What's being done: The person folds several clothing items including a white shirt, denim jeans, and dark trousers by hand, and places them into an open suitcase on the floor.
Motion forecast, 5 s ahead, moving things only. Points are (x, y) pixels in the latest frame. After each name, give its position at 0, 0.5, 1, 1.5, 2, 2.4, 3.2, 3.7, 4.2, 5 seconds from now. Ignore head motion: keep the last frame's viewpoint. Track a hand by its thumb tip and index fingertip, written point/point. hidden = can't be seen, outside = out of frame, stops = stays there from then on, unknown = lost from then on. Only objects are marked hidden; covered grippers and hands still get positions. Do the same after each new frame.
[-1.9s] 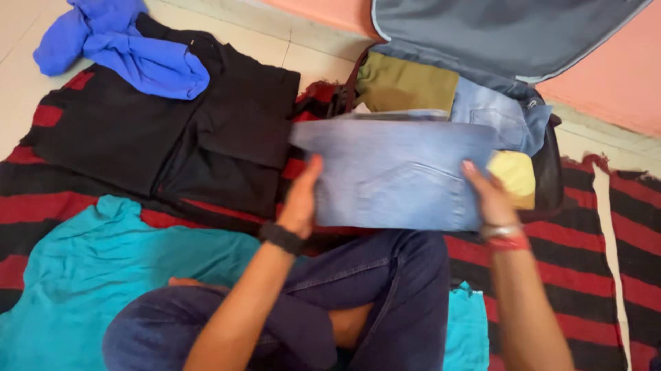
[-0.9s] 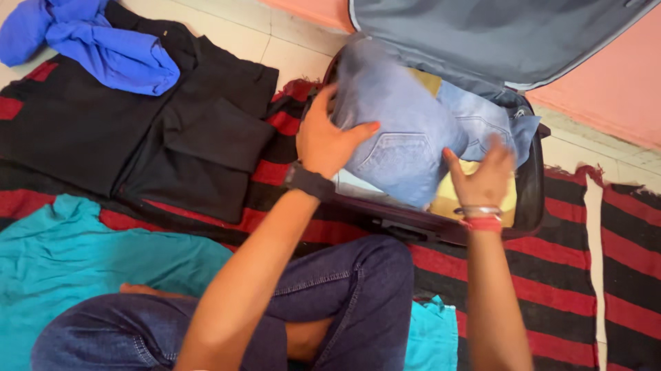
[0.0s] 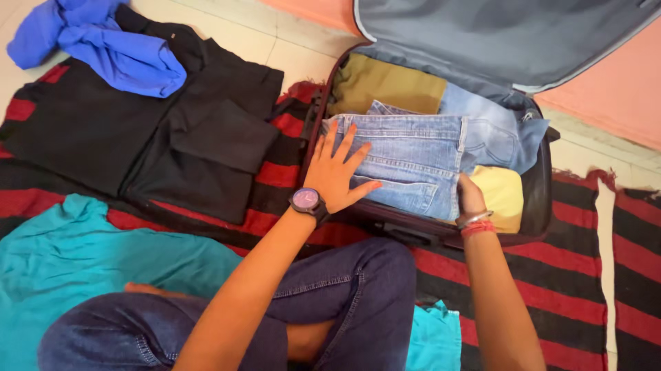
folded light blue jeans: (398, 163) (406, 166) (374, 166) (376, 154) (387, 155) (383, 165) (388, 159) (395, 148) (398, 154) (383, 156)
left hand: (378, 183)/(367, 142) (382, 184)/(387, 163) (394, 183)/(410, 156) (393, 174)/(408, 145) (371, 192)/(373, 130) (370, 194)/(369, 138) (354, 224)/(353, 180) (322, 244)/(337, 198) (278, 221)/(272, 198) (209, 191)/(193, 180)
right hand: (458, 168)/(443, 166) (462, 168)/(453, 160) (427, 172)/(430, 173) (402, 168)/(414, 130) (401, 204)/(407, 140) (396, 205)/(401, 150) (395, 201)/(407, 141) (363, 166)/(375, 123) (367, 166)/(383, 130) (190, 140)/(182, 116)

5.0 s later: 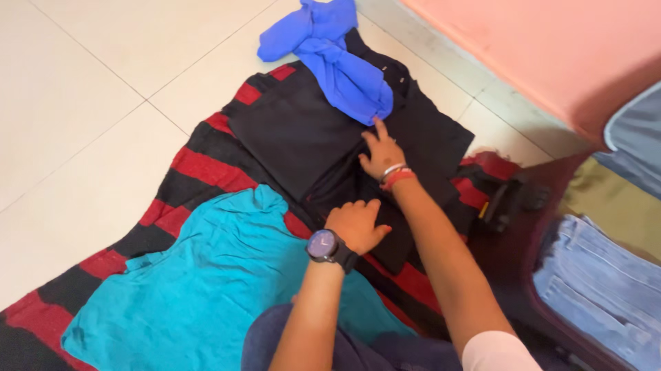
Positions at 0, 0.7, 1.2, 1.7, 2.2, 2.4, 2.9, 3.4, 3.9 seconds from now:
bright blue leggings: (330, 62) (346, 119) (387, 155) (379, 164) (426, 227) (437, 241) (417, 264) (403, 273) (389, 214)
left hand: (387, 229)/(373, 209) (390, 200)/(347, 178) (450, 257)/(421, 204) (443, 235)/(433, 215) (370, 184)/(341, 188) (390, 194)/(358, 169) (468, 355)/(488, 321) (393, 195)/(375, 168) (338, 188)/(328, 183)
right hand: (361, 159)/(365, 135) (384, 270)/(391, 236) (474, 247)/(446, 232) (459, 299)/(474, 271) outside/(627, 358) outside outside (644, 368)/(634, 321) (420, 167)/(439, 131)

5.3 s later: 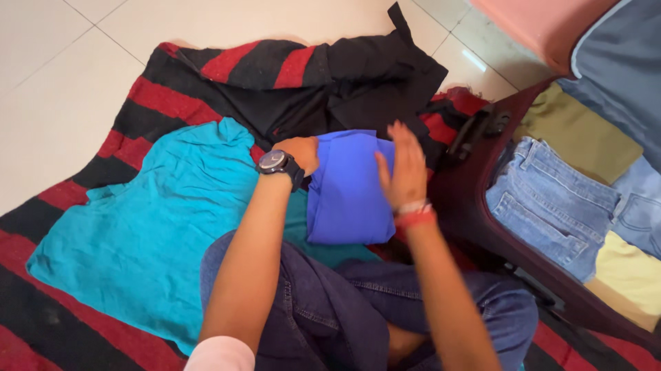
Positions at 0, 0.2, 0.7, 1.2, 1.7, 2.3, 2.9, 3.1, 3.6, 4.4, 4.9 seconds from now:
bright blue leggings: (351, 188) (348, 189) (345, 185) (460, 204) (539, 220) (608, 277) (578, 258) (579, 260) (609, 267) (615, 274) (615, 274)
left hand: (314, 153)/(314, 148) (316, 155)/(314, 152) (325, 139)/(335, 164) (407, 185)/(416, 169) (516, 206)/(504, 183) (574, 245)/(589, 226) (540, 251)/(550, 235) (535, 250)/(546, 236) (570, 296)/(590, 261) (327, 242)/(325, 216) (278, 52)/(280, 56)
right hand: (376, 158)/(385, 137) (334, 247)/(342, 197) (378, 224)/(365, 194) (555, 283)/(571, 247) (586, 261)/(607, 243) (596, 299)/(653, 287) (559, 298)/(624, 262) (561, 301)/(628, 263) (567, 298)/(635, 264) (581, 291)/(596, 292) (414, 249)/(418, 237)

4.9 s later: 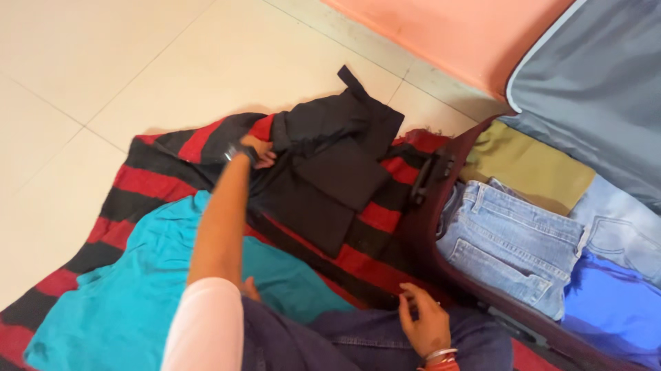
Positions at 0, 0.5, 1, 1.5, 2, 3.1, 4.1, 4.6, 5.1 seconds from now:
black trousers: (325, 165) (325, 165) (301, 164) (314, 152) (320, 212) (284, 199) (288, 200) (286, 197) (286, 204)
left hand: (255, 119)/(259, 121) (293, 219)/(286, 204) (234, 177)/(215, 174) (243, 157)/(231, 135) (304, 213)/(298, 203) (317, 217)/(304, 196) (296, 182)/(284, 165) (316, 258)/(300, 248) (312, 293)/(294, 264)
right hand: (401, 298)/(404, 284) (390, 299)/(393, 289) (334, 243)/(351, 240) (365, 209)/(366, 209) (375, 276)/(390, 263) (375, 268)/(391, 259) (374, 271)/(395, 256) (390, 292)/(400, 262) (399, 274)/(397, 269)

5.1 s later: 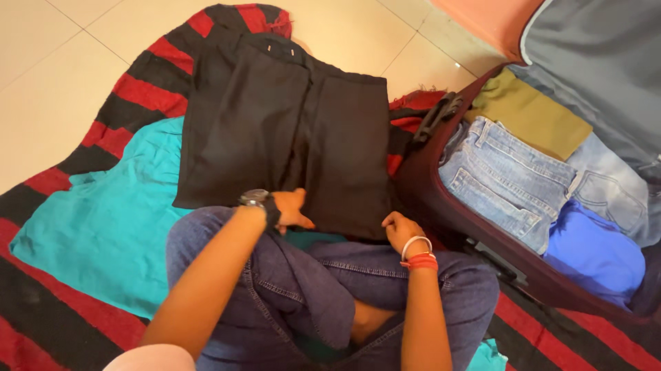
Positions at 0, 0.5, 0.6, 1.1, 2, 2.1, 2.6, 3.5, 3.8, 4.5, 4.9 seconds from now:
black trousers: (292, 139) (294, 139) (284, 132) (233, 122) (225, 125) (221, 131) (236, 149) (258, 129) (247, 138) (313, 158) (316, 169)
left hand: (309, 221)/(294, 196) (215, 175)/(199, 158) (198, 177)/(190, 167) (181, 195)/(179, 183) (165, 168)/(169, 148) (166, 176)/(181, 166) (227, 166)/(238, 153) (221, 142)/(192, 135) (216, 146)/(202, 148) (293, 165)/(304, 145) (279, 178)/(293, 159)
right hand: (390, 224)/(389, 221) (378, 203)/(384, 190) (341, 179)/(350, 161) (220, 197)/(216, 184) (281, 203)/(262, 181) (297, 198)/(282, 180) (250, 228)/(272, 190) (293, 144)/(326, 139) (288, 145)/(285, 149) (360, 170)/(337, 167) (382, 189)/(358, 180)

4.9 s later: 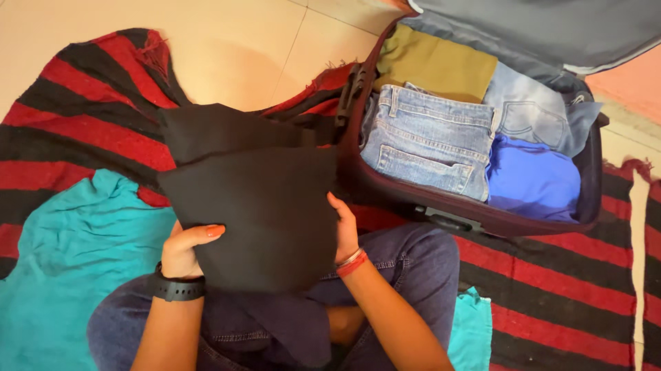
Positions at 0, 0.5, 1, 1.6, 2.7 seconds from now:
black trousers: (253, 201) (259, 200) (265, 201) (428, 186) (524, 168)
left hand: (214, 229)/(222, 202) (203, 216)/(216, 193) (209, 212)/(214, 189) (350, 188)/(357, 162) (500, 174)/(522, 114)
right hand: (332, 192)/(304, 193) (342, 191)/(316, 189) (348, 197)/(328, 192) (518, 211)/(517, 200) (558, 183)/(605, 174)

